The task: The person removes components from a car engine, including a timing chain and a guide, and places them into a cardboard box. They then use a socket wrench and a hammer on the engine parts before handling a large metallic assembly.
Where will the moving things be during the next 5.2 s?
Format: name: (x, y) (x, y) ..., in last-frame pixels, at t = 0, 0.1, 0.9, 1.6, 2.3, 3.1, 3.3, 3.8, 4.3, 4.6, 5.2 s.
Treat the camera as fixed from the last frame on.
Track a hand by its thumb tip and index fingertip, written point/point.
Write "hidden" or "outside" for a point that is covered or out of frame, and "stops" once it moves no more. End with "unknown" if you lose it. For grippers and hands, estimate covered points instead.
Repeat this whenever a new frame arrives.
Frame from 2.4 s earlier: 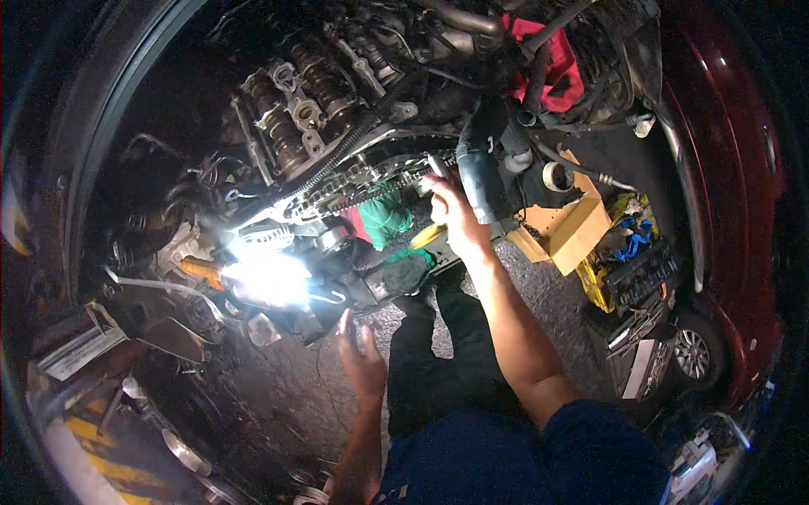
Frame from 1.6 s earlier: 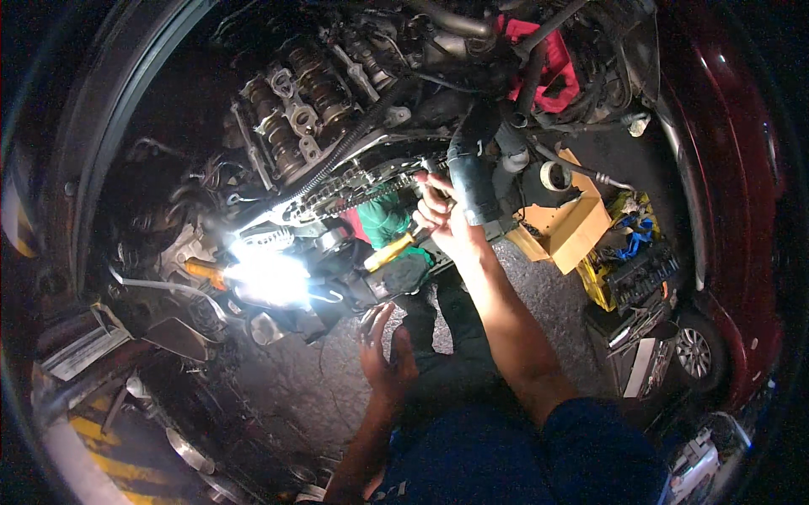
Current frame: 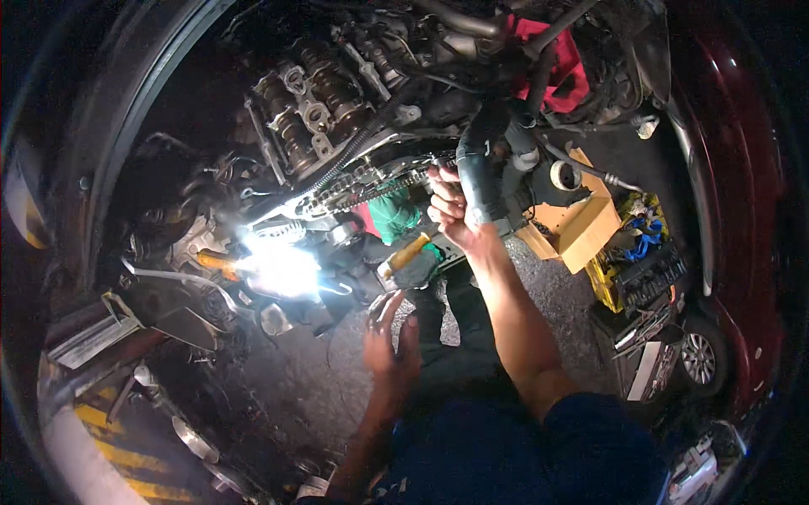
yellow-handled socket wrench: (423, 239) (441, 226) (447, 178) (431, 231) (420, 234) (423, 232) (452, 176) (455, 181) (463, 189) (442, 188) (479, 185)
left hand: (411, 317)/(398, 295) (414, 316)/(401, 294) (427, 314)/(415, 292) (424, 321)/(416, 294) (418, 325)/(410, 297) (462, 290)/(463, 265) (464, 291)/(467, 267) (441, 184)/(433, 176) (444, 158)/(435, 152) (436, 158)/(431, 148) (445, 154)/(445, 147)
right hand: (445, 174)/(433, 178) (448, 173)/(439, 174) (438, 175)/(436, 170) (435, 169)/(435, 165) (447, 168)/(429, 169) (449, 171)/(431, 171) (446, 170)/(435, 168) (452, 169)/(446, 163) (448, 191)/(454, 183) (437, 202)/(436, 188) (457, 185)/(463, 169)

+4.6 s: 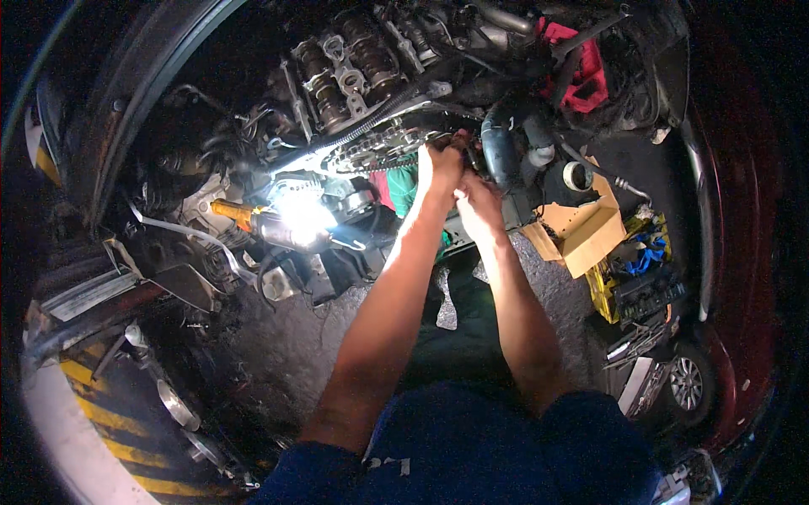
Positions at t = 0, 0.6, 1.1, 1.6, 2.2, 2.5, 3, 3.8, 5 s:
yellow-handled socket wrench: (474, 164) (507, 168) (502, 161) (491, 160) (454, 207) (493, 161) (492, 173) (466, 246) (478, 237)
left hand: (473, 133)/(469, 125) (481, 132)/(482, 126) (502, 137)/(504, 132) (484, 132)/(489, 130) (495, 125)/(489, 138) (490, 124)/(490, 138) (485, 131)/(490, 138) (484, 131)/(492, 129) (475, 151)/(458, 130)
right hand: (467, 177)/(468, 164) (489, 164)/(496, 151) (501, 170)/(497, 167) (484, 169)/(484, 159) (490, 165)/(489, 150) (490, 167)/(495, 155) (488, 160)/(497, 138) (478, 221)/(478, 217) (492, 162)/(486, 158)

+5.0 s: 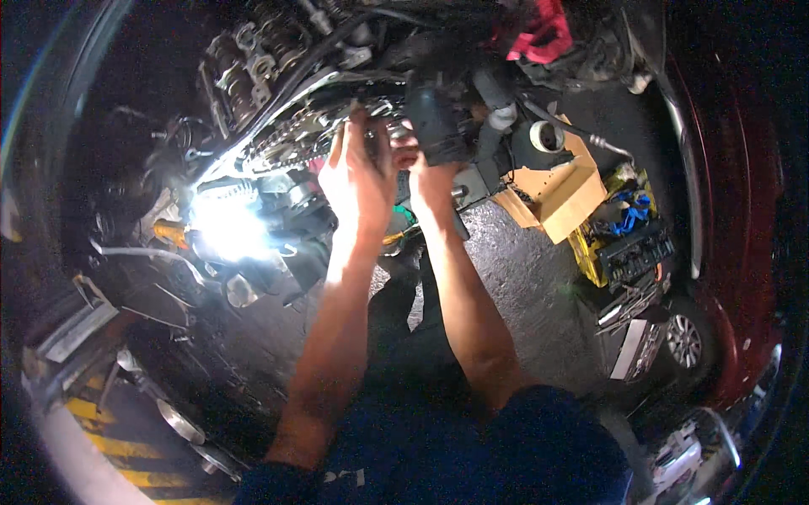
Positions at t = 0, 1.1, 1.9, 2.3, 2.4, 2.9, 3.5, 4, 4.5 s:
long black timing chain guide: (394, 143) (367, 121) (348, 126) (342, 128) (346, 131) (332, 135) (336, 137) (392, 193) (429, 200)
left hand: (386, 129)/(362, 109) (359, 111)/(341, 95) (324, 106)/(293, 124) (326, 102)/(317, 120) (327, 107)/(322, 121) (318, 113)/(309, 117) (309, 148)/(295, 139) (369, 209)/(357, 203) (405, 246)/(389, 226)
right hand: (416, 136)/(409, 132) (405, 116)/(388, 105) (403, 123)/(387, 111) (395, 128)/(381, 115) (398, 124)/(382, 115) (373, 143)/(375, 122) (376, 153)/(375, 132) (417, 187)/(416, 181) (433, 219)/(438, 217)

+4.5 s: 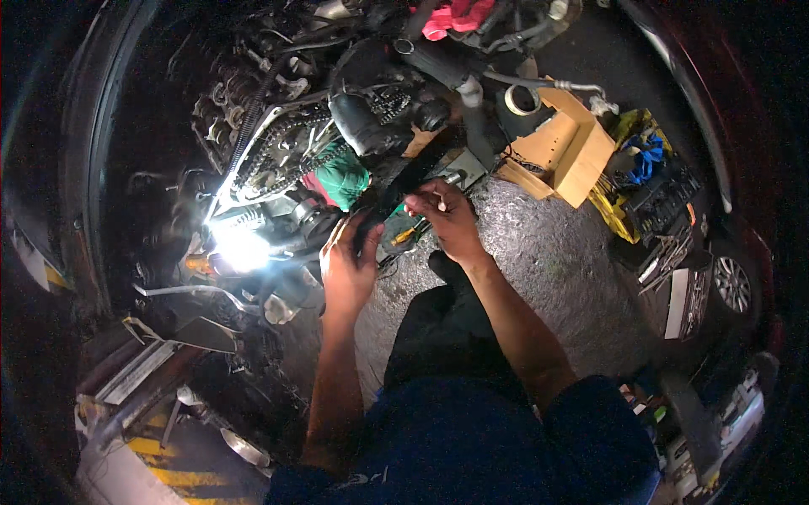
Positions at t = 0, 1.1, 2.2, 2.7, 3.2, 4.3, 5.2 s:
long black timing chain guide: (404, 186) (506, 256) (521, 148) (524, 159) (525, 164) (532, 157) hidden
left hand: (381, 229)/(366, 216) (498, 272)/(494, 266) (511, 150)/(513, 145) (514, 156)/(522, 152) (515, 159)/(522, 153) (524, 238)/(517, 225) (418, 366)/(417, 361)
right hand: (407, 201)/(414, 198) (500, 271)/(500, 266) (544, 251)/(543, 251) (549, 248)/(548, 247) (548, 248)/(547, 247) (546, 252)/(545, 250) (611, 278)/(613, 275)

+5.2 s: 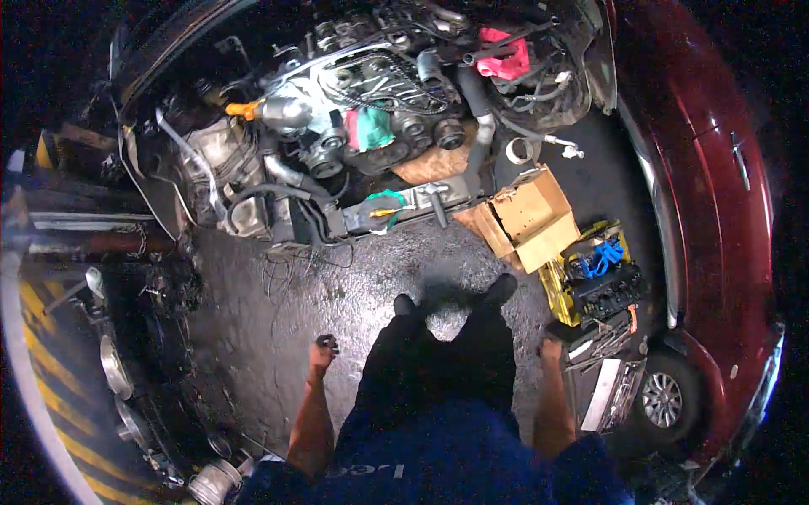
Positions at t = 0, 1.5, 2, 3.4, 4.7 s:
left hand: (332, 340)/(332, 338) (386, 139)/(392, 147) (342, 114)/(337, 114) (341, 94)/(330, 100) (360, 76)/(355, 67)
right hand: (540, 337)/(542, 336) (440, 155)/(440, 159) (424, 112)/(423, 111) (403, 70)/(406, 64) (395, 72)/(400, 65)

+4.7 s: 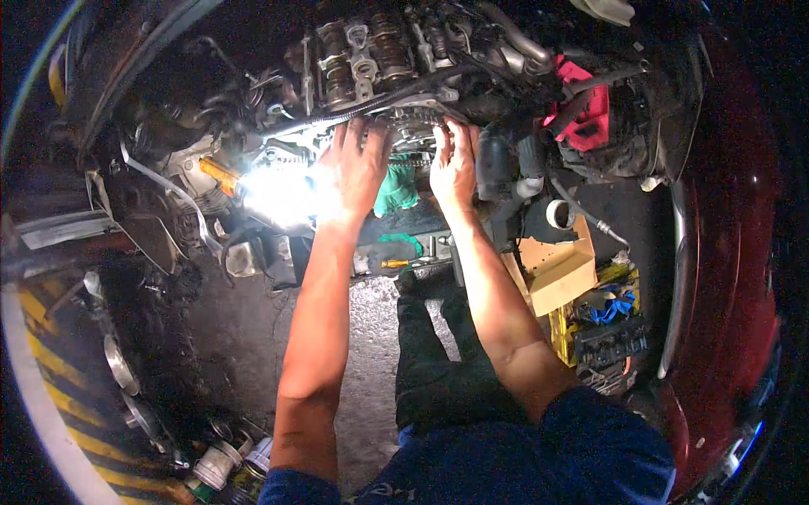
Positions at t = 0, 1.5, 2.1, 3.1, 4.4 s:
metal timing chain: (407, 160) (397, 164) (395, 159) (404, 159) (416, 131)
left hand: (384, 141)/(377, 126) (346, 160)/(345, 160) (337, 159)/(334, 157) (337, 158)/(337, 153) (393, 144)/(387, 126)

